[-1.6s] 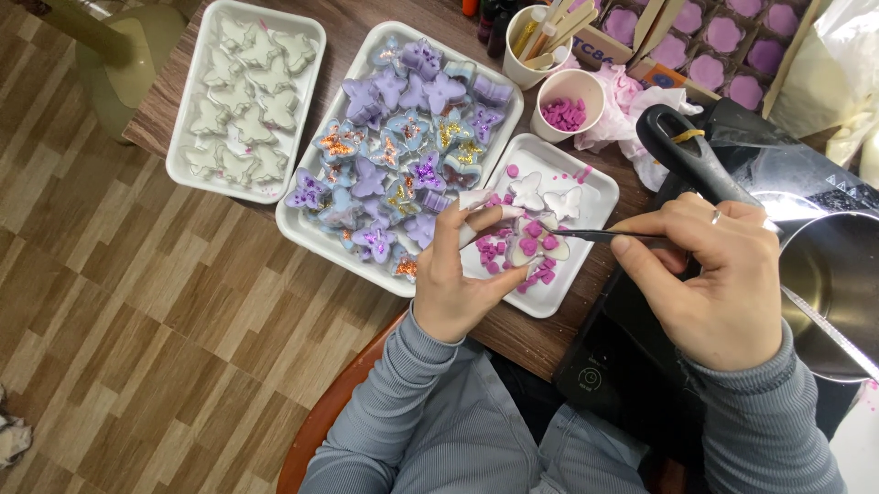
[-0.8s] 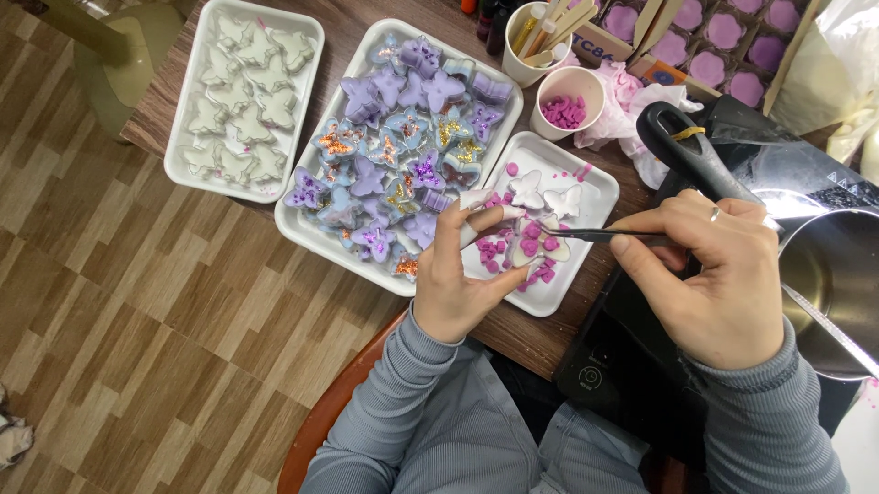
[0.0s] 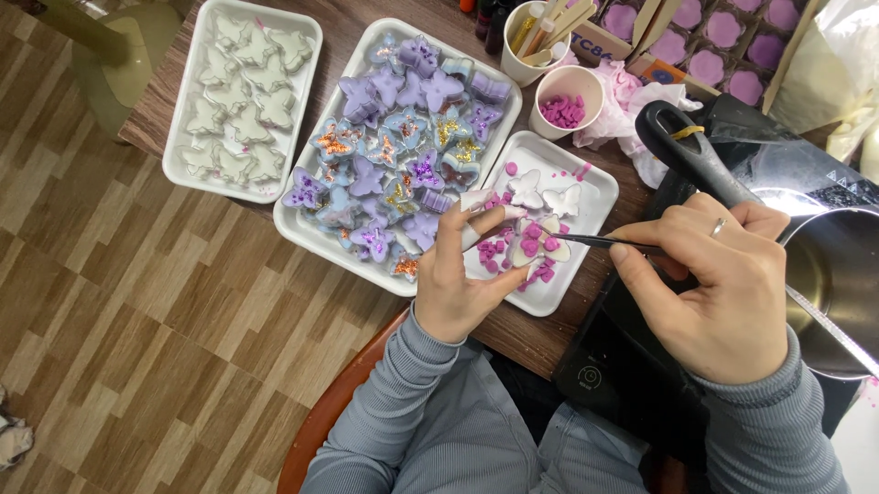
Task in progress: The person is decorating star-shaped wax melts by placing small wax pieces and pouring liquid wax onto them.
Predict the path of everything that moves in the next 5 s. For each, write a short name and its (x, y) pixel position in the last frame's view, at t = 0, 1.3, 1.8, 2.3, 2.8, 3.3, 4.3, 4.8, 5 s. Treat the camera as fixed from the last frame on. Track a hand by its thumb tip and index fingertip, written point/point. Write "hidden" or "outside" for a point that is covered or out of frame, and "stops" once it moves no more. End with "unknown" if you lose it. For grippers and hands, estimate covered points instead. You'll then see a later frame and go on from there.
black metal tweezers: (613, 243) (628, 229) (620, 243) (604, 242) (605, 244) (623, 235) (643, 248) (628, 266) (629, 261)
left hand: (531, 263)/(477, 194) (525, 264)/(471, 193) (534, 269)/(486, 196) stops
right hand: (616, 253)/(621, 246) (638, 240)/(646, 229) (623, 254)/(630, 242) (619, 259)/(623, 247) (621, 262)/(623, 249) (634, 248)/(643, 244) (654, 261)/(668, 255) (627, 275)/(639, 271) (627, 269)/(639, 265)

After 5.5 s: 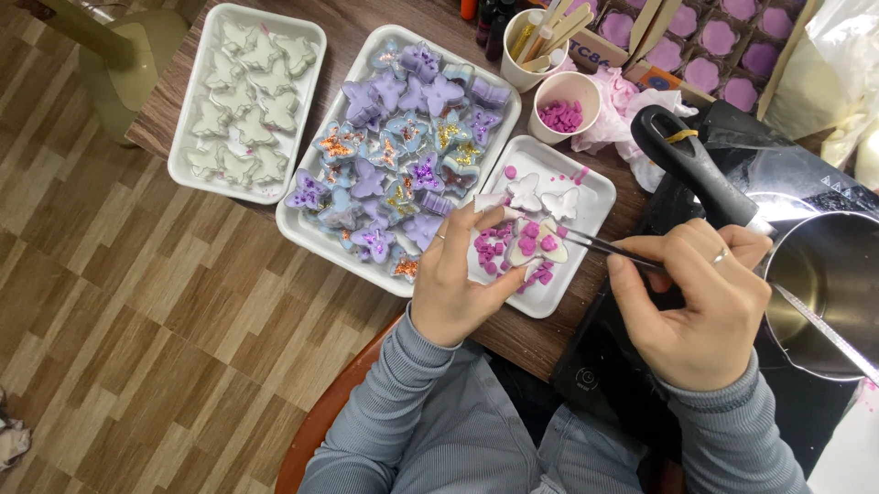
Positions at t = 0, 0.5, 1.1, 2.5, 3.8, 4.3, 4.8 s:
black metal tweezers: (614, 250) (623, 227) (613, 213) (621, 204) (610, 220) (611, 226) (608, 229)
white star wax melt with pink pieces: (536, 242) (540, 235) (555, 197) (569, 186) stops
left hand: (527, 268)/(487, 195) (534, 263)/(500, 198) (550, 220)/(535, 162) (557, 207)/(560, 149) (558, 245)/(551, 195) (554, 248)/(545, 204) (554, 253)/(543, 207)
right hand: (616, 259)/(626, 253) (632, 244)/(636, 241) (618, 231)/(628, 232) (626, 224)/(635, 225) (617, 239)/(629, 241) (615, 243)/(626, 251) (612, 246)/(625, 250)

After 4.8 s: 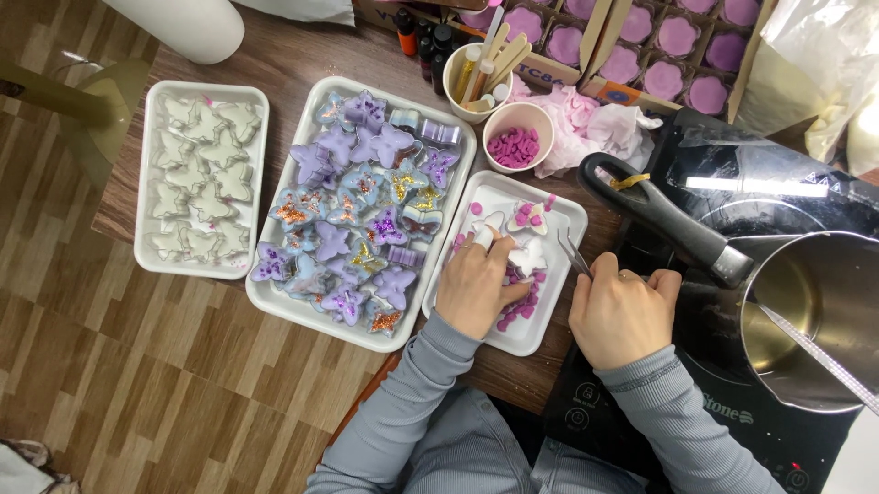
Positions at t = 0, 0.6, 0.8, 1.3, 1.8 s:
black metal tweezers: (577, 261) (558, 260) (555, 253) (552, 251) hidden
left hand: (526, 288)/(509, 241) (517, 289)/(500, 242) (517, 283)/(498, 238) (517, 283)/(500, 237) (520, 303)/(496, 226)
right hand: (582, 278)/(597, 281) (554, 280)/(580, 291) (549, 278)/(575, 293) (542, 287)/(572, 288) (536, 292)/(557, 248)

